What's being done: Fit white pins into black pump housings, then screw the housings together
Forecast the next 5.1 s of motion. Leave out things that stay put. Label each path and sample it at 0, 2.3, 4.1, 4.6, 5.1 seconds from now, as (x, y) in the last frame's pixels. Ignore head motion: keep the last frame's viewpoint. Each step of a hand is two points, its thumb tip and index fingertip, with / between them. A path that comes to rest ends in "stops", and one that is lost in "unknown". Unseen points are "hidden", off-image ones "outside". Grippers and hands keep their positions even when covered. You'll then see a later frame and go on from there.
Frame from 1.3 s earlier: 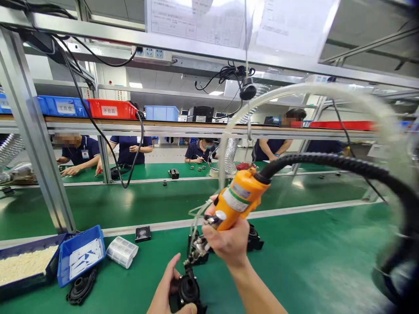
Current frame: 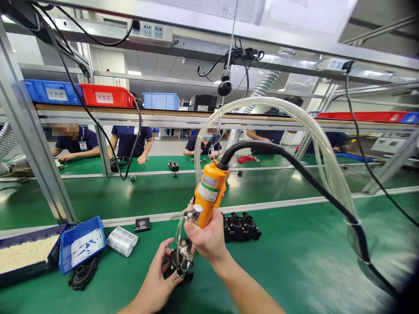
orange electric screwdriver: (208, 194) (232, 189) hidden (228, 190) (235, 187)
black pump housing: (178, 264) (178, 230) stops
black pump housing: hidden (155, 279) (188, 267) (188, 271) (190, 270)
left hand: (180, 270)/(171, 241) (170, 295)/(165, 245) (190, 274)/(179, 242) (194, 275)/(182, 239) (195, 276)/(182, 241)
right hand: (181, 220)/(191, 207) (209, 208)/(212, 193) unknown

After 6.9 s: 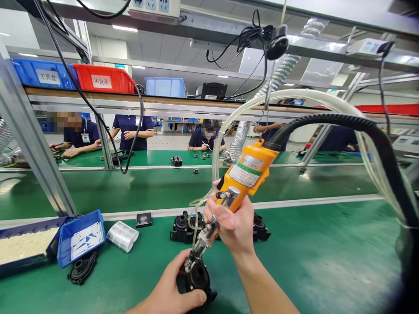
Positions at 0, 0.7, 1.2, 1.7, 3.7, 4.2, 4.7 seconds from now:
orange electric screwdriver: hidden (223, 186) (264, 181) (248, 179) hidden hidden (239, 179)
black pump housing: (196, 281) (195, 282) (183, 257) (185, 256) (166, 228) stops
black pump housing: hidden hidden hidden hidden outside outside (74, 298)
left hand: (205, 298)/(197, 255) (204, 297)/(197, 258) (188, 261)/(177, 232) (189, 262)/(179, 233) (12, 258)/outside outside outside/(98, 249)

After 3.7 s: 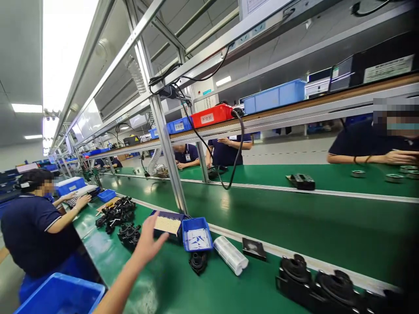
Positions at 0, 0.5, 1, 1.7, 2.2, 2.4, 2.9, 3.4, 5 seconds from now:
black pump housing: (136, 239) (149, 254) (196, 288) outside outside outside outside outside outside
black pump housing: (130, 235) (140, 245) (179, 274) (193, 269) stops
black pump housing: (124, 232) (135, 239) (165, 264) (180, 258) stops
left hand: (165, 232)/(159, 212) (143, 246)/(136, 223) (187, 305)/(209, 258) outside outside outside outside outside outside

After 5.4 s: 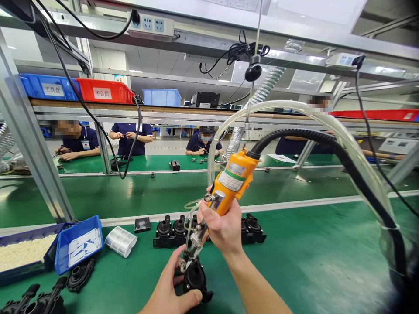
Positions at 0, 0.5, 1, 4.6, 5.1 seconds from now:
orange electric screwdriver: (230, 184) (208, 192) (258, 185) (232, 184) (232, 185)
black pump housing: (196, 281) (194, 280) (184, 261) hidden hidden
left hand: (198, 294)/(185, 248) (199, 293)/(185, 253) (185, 267)/(173, 237) unknown
right hand: (196, 206)/(207, 195) (179, 217)/(197, 212) (219, 204)/(229, 190) (210, 226)/(226, 205) (211, 225)/(222, 202)

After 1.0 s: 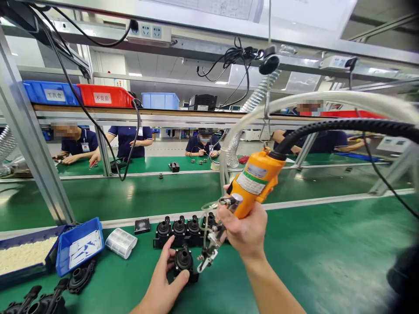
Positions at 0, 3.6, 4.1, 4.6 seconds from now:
orange electric screwdriver: (253, 185) (228, 185) (228, 186) (232, 182)
black pump housing: (184, 263) hidden hidden (223, 266)
right hand: (215, 204)/(225, 191) (207, 225)/(223, 205) (208, 225)/(218, 203) (206, 214)/(215, 196)

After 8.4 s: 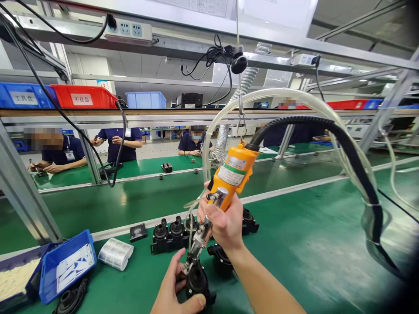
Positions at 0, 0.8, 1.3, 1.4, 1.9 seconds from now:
orange electric screwdriver: (229, 180) (200, 189) (235, 179) (232, 179) (227, 180)
black pump housing: (197, 284) (196, 285) (180, 264) stops
left hand: (200, 296)/(185, 251) (203, 302)/(188, 254) (183, 268)/(170, 240) stops
right hand: (202, 201)/(207, 187) (174, 219)/(190, 210) (203, 202)/(213, 190) (203, 204)/(211, 189) (197, 207)/(204, 188)

